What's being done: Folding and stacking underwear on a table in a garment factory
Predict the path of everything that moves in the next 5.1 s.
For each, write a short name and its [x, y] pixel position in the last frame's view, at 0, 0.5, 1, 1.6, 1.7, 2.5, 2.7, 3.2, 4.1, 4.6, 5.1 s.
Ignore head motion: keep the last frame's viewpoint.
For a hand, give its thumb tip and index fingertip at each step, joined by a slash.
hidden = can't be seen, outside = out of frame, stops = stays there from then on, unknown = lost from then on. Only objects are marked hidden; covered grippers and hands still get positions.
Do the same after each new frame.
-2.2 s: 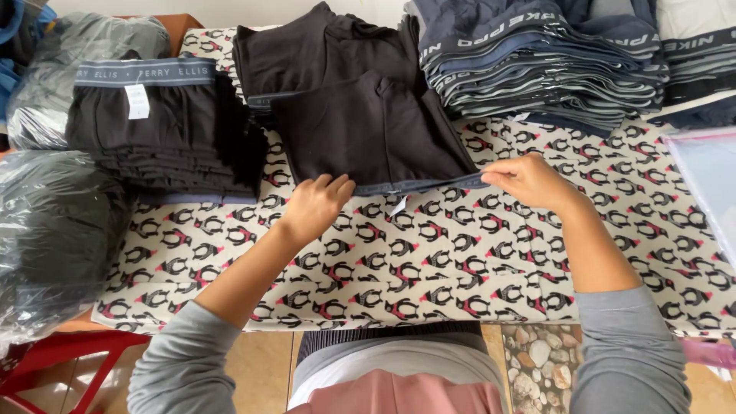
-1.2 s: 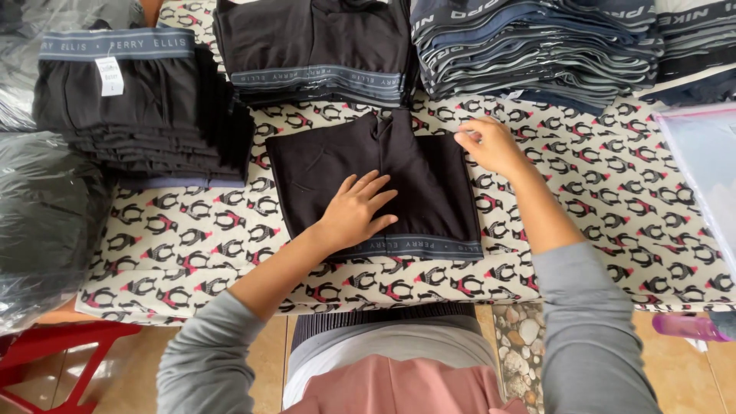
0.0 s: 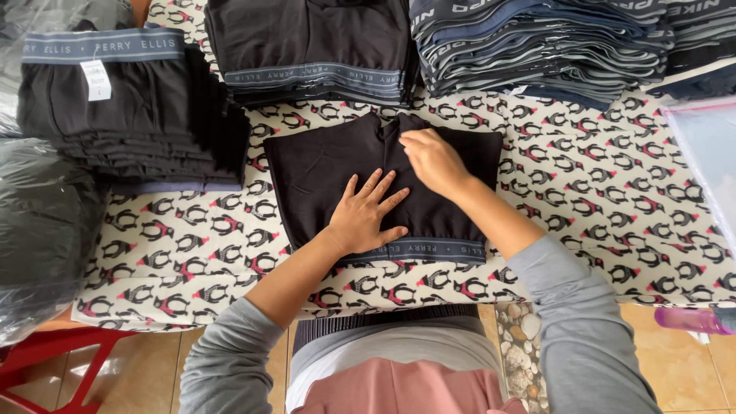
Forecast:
left hand: [405, 232]/[408, 190] [399, 220]/[401, 188] [354, 130]/[344, 123] [348, 127]/[331, 116] [355, 132]/[342, 122] [338, 176]/[313, 149] [375, 208]/[373, 189] [392, 236]/[397, 196] [393, 243]/[400, 199] [392, 243]/[402, 200] [387, 245]/[405, 207]
right hand: [405, 149]/[399, 144] [384, 157]/[392, 127] [382, 158]/[390, 128] [377, 167]/[386, 130] [376, 166]/[386, 130] [375, 166]/[385, 132] [376, 166]/[384, 132] [389, 201]/[388, 172] [423, 249]/[427, 191] [441, 166]/[452, 132] [406, 168]/[409, 135]

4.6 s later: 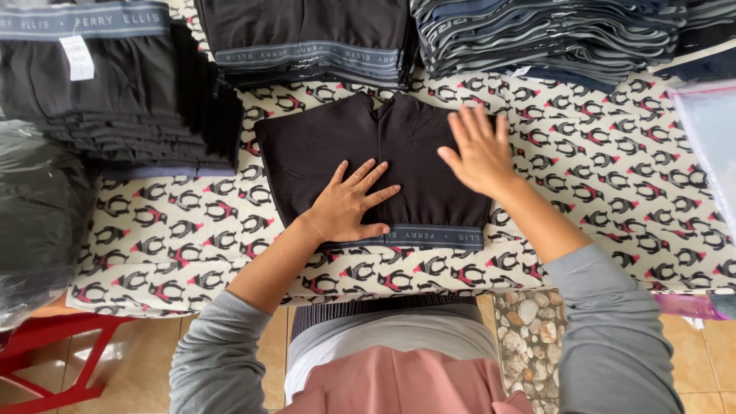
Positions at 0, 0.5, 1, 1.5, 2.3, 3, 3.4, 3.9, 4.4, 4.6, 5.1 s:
black Perry Ellis boxer briefs: [379, 171] [377, 170] [378, 172] [374, 173] [357, 171] stops
left hand: [389, 230]/[399, 186] [384, 232]/[402, 193] [442, 252]/[466, 230] [445, 229]/[474, 206] [416, 236]/[411, 225] [423, 242]/[424, 225] [422, 245]/[423, 230] [422, 248]/[424, 229] [420, 247]/[439, 228] stops
right hand: [440, 151]/[452, 116] [404, 153]/[408, 118] [463, 130]/[465, 110] [452, 94]/[459, 84] [389, 98]/[389, 97] [416, 112]/[422, 104] [414, 112]/[422, 106] [408, 112]/[414, 100] [389, 147]/[395, 119] [387, 147]/[395, 119] [379, 158]/[388, 127]

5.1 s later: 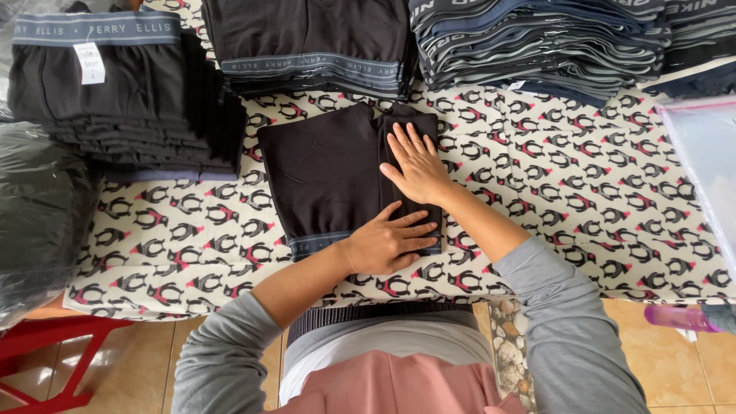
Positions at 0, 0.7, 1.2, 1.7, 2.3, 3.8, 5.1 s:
black Perry Ellis boxer briefs: [360, 179] [360, 179] [362, 179] [361, 179] [363, 177] [384, 180] [382, 180]
left hand: [418, 256]/[435, 240] [415, 255]/[433, 241] [418, 258]/[434, 242] [377, 190]/[389, 190] [315, 138]/[316, 120] [365, 127]/[356, 117] [392, 187]/[377, 155]
right hand: [380, 167]/[389, 137] [432, 116]/[439, 115] [392, 154]/[387, 139] [376, 178]/[380, 149] [350, 224]/[343, 184] [360, 226]/[369, 232] [389, 152]/[391, 127]

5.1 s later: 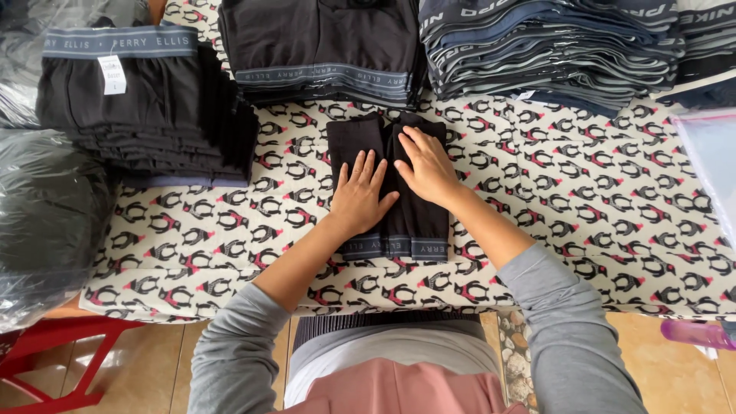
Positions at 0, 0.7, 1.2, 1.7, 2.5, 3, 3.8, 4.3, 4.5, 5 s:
left hand: [398, 195]/[384, 163] [411, 212]/[386, 165] [413, 217]/[390, 167] [411, 218]/[391, 168] [407, 235]/[399, 172] [418, 236]/[409, 182] [416, 234]/[412, 191] stops
right hand: [397, 160]/[399, 135] [399, 134]/[402, 125] [382, 129]/[389, 123] [394, 167]/[396, 164] [411, 239]/[410, 227] [414, 227]/[410, 199] [374, 152]/[362, 139] [354, 141]/[347, 124] [338, 167]/[327, 146] [376, 166]/[363, 146]

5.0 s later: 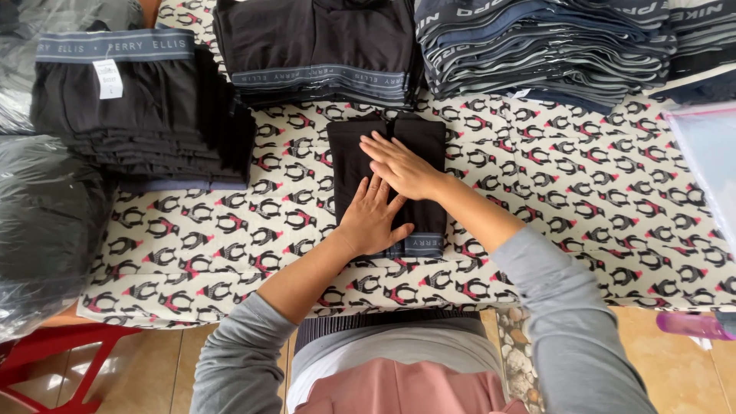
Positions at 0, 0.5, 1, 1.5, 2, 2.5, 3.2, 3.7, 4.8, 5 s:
left hand: [415, 229]/[408, 190] [415, 230]/[410, 189] [415, 230]/[412, 192] [378, 256]/[386, 233] [369, 260]/[381, 235] [339, 252]/[368, 240] [352, 214]/[367, 222] [350, 166]/[349, 153] [341, 159]/[329, 152] [335, 166]/[328, 148]
right hand: [373, 164]/[359, 144] [414, 250]/[402, 205] [434, 256]/[427, 246] [428, 251]/[411, 242] [433, 260]/[420, 244] [448, 248]/[415, 238] [443, 227]/[428, 228] [431, 167]/[428, 159] [433, 155]/[443, 127] [435, 150]/[442, 128]

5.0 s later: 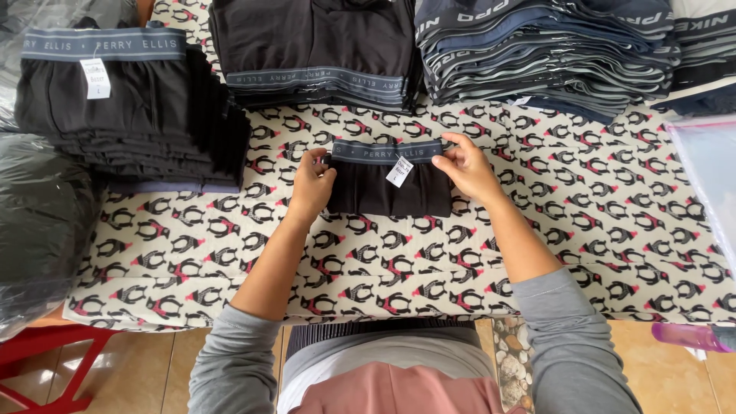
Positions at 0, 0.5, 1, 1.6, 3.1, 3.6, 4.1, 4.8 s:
left hand: [333, 172]/[326, 153] [339, 164]/[326, 164] [330, 183]/[329, 189] [321, 191]/[318, 189] [333, 154]/[323, 144] [336, 160]/[319, 133] [389, 195]/[375, 156] unknown
right hand: [435, 159]/[443, 137] [438, 156]/[448, 153] [441, 168]/[450, 182] [445, 203]/[465, 207] [434, 150]/[442, 128] [433, 144]/[435, 129] [394, 189]/[408, 148] [435, 148]/[441, 138]

